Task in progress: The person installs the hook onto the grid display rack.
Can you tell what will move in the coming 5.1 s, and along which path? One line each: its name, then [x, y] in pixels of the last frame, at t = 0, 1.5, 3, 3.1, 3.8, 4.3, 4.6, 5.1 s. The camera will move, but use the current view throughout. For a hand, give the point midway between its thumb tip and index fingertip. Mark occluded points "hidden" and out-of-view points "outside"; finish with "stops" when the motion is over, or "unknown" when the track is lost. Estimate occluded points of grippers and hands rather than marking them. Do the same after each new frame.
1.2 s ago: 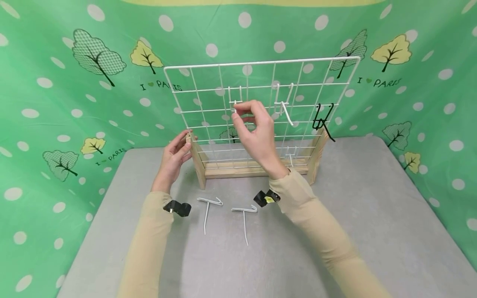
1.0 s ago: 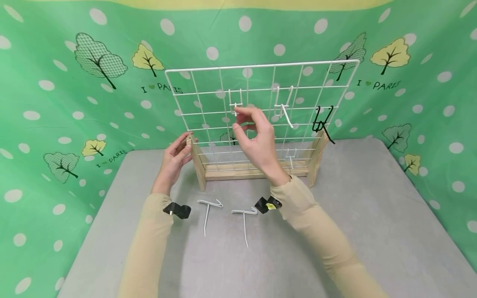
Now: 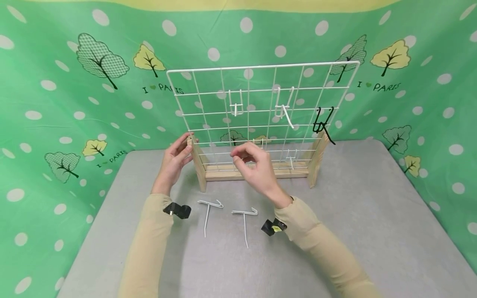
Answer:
right hand: [230, 157] [236, 180] [253, 205] [255, 206] [255, 216] [254, 213] [254, 214] [245, 209]

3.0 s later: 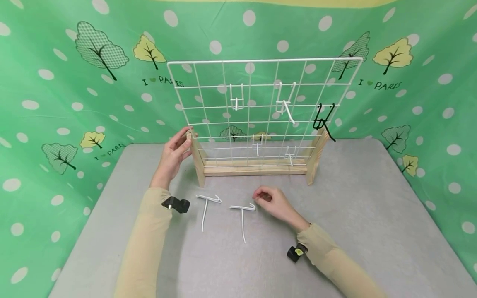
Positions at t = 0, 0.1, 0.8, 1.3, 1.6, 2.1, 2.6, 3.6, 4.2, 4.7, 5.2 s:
white metal hook: [242, 213] [242, 213] [242, 213] [242, 212] [241, 212] [239, 211] [237, 208] [237, 203] [247, 195] [251, 193] [248, 188]
right hand: [252, 201] [253, 202] [253, 212] [252, 209] [252, 210] [243, 205] [246, 202] [238, 208] [250, 198] [254, 194] [251, 190]

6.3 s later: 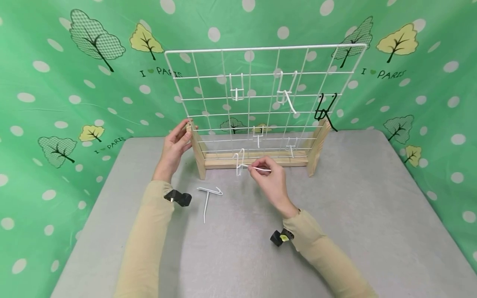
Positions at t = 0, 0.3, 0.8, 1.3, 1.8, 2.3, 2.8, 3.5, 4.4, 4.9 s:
white metal hook: [244, 166] [245, 163] [243, 160] [239, 156] [233, 151] [228, 146] [224, 143] [222, 142] stops
right hand: [249, 168] [249, 165] [247, 161] [242, 157] [238, 152] [234, 148] [228, 144] [227, 142] [224, 139] [220, 137]

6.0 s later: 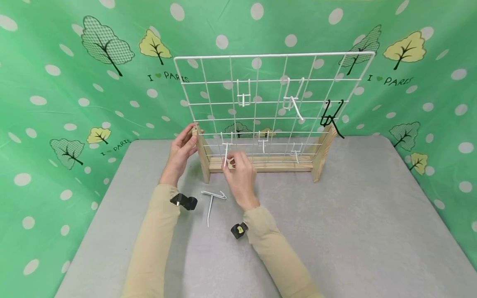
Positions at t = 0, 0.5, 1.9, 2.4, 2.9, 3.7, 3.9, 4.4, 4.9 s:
white metal hook: [212, 199] [212, 199] [212, 199] [213, 199] [213, 198] [215, 196] [216, 194] [220, 190] [221, 186]
right hand: [224, 160] [223, 169] [215, 192] [212, 203] [211, 205] [213, 204] [215, 200] [218, 194] [222, 191]

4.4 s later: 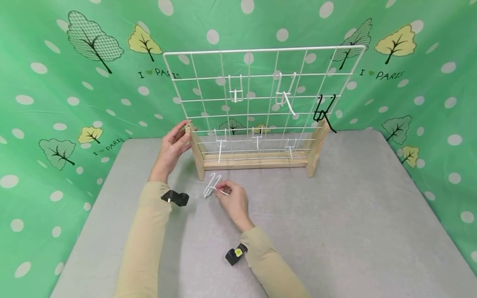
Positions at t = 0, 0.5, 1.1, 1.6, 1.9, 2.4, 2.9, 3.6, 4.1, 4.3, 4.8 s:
white metal hook: [215, 188] [215, 183] [214, 183] [214, 181] [215, 179] [214, 176] [215, 176] [212, 170] [211, 161] [209, 156] [208, 148]
right hand: [213, 192] [216, 189] [214, 183] [215, 181] [217, 180] [216, 176] [216, 176] [215, 170] [213, 160] [212, 154] [211, 146]

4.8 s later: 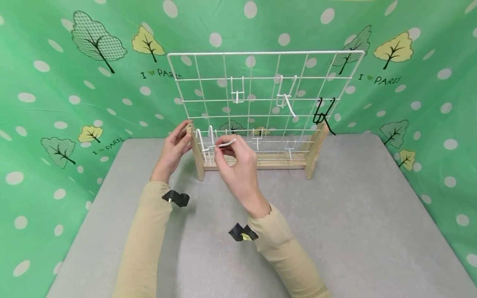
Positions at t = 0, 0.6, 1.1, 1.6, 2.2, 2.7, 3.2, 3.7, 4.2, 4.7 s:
white metal hook: [209, 148] [205, 138] [205, 131] [203, 125] [194, 119] [193, 115] [191, 113] [192, 113] [192, 119] [193, 121]
right hand: [213, 146] [208, 135] [208, 127] [204, 119] [195, 114] [194, 109] [191, 107] [190, 109] [188, 121] [188, 131]

